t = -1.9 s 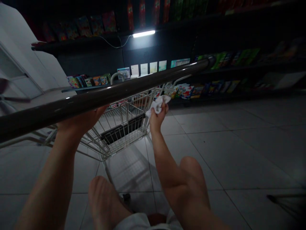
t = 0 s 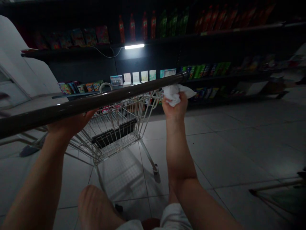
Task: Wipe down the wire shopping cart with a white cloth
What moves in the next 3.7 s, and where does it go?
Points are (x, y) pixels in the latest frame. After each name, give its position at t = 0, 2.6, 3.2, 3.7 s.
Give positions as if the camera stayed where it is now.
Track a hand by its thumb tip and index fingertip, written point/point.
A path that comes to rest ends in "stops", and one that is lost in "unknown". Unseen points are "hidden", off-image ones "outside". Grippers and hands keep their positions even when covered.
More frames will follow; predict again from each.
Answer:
wire shopping cart: (114, 125) (110, 125) (122, 125) (118, 127)
white cloth: (172, 95) (147, 134) (159, 111) (128, 108)
left hand: (96, 111)/(86, 107) (75, 113)/(69, 102) (126, 122)/(123, 105) (112, 127)/(111, 111)
right hand: (172, 90)/(170, 86) (146, 135)/(145, 130) (154, 118)/(154, 109) (126, 114)/(121, 106)

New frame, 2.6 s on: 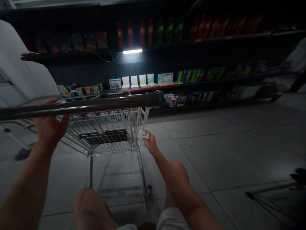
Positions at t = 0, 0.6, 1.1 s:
wire shopping cart: (106, 128) (116, 128) (113, 130)
white cloth: (143, 137) (153, 115) (123, 112)
left hand: (72, 116)/(66, 106) (120, 125)/(118, 109) (106, 129)/(106, 114)
right hand: (143, 138)/(141, 132) (149, 122)/(148, 113) (121, 117)/(116, 110)

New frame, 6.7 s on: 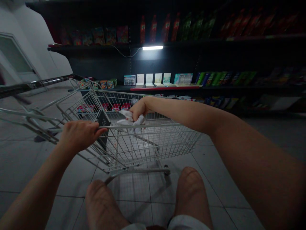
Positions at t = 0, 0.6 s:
wire shopping cart: (125, 134) (130, 129)
white cloth: (131, 121) (162, 129)
left hand: (106, 128)/(94, 132) (103, 128)/(87, 132)
right hand: (134, 115)/(132, 109) (164, 130)/(157, 125)

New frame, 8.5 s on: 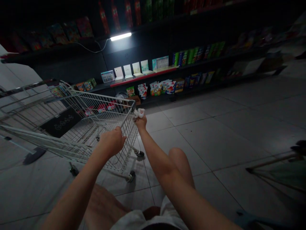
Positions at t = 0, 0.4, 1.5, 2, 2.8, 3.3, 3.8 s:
wire shopping cart: (86, 128) (87, 129) (86, 129) (86, 129) (83, 131) (81, 132) (81, 133)
white cloth: hidden (136, 132) hidden (131, 155) (119, 129) (125, 119) (122, 131)
left hand: (125, 136)/(118, 133) (122, 139)/(117, 137) (120, 141)/(116, 138) (119, 140)/(117, 137) (112, 143)/(112, 141) (112, 145)/(111, 144) (100, 163)/(100, 159)

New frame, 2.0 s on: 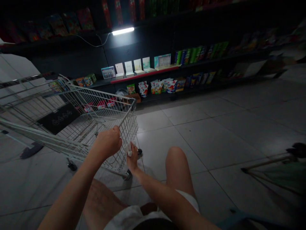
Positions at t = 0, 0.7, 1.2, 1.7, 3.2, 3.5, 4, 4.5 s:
wire shopping cart: (85, 125) (82, 127) (80, 127) (79, 128) (84, 125) (87, 123) (90, 123) (94, 120)
white cloth: (130, 152) (118, 126) (125, 116) (122, 127) (115, 128) (133, 125) (125, 157) (133, 138)
left hand: (118, 137)/(116, 133) (112, 139)/(111, 137) (111, 142)/(110, 140) (98, 159)/(98, 155) (115, 139)/(107, 138) (113, 142)/(110, 140) (109, 141)/(106, 146) (125, 139)/(117, 142)
right hand: (128, 150)/(130, 142) (122, 123)/(115, 121) (126, 117)/(121, 118) (124, 125)/(118, 126) (119, 124)/(118, 125) (129, 125)/(125, 119) (124, 155)/(121, 147) (133, 138)/(132, 131)

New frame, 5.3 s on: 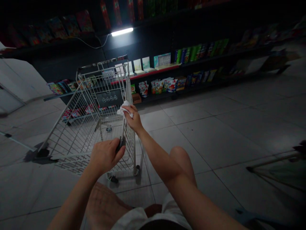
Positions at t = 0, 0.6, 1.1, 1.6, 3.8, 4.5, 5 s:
white cloth: (125, 109) (124, 95) (129, 150) (132, 159) hidden (119, 132) (110, 127)
left hand: (124, 147)/(117, 150) (120, 151)/(113, 155) (118, 152)/(110, 156) (116, 152)/(108, 157) (113, 153)/(107, 157) (113, 154)/(107, 158) (117, 153)/(108, 158)
right hand: (123, 113)/(121, 111) (121, 95)/(121, 96) (128, 149)/(125, 144) (131, 159)/(129, 158) unknown

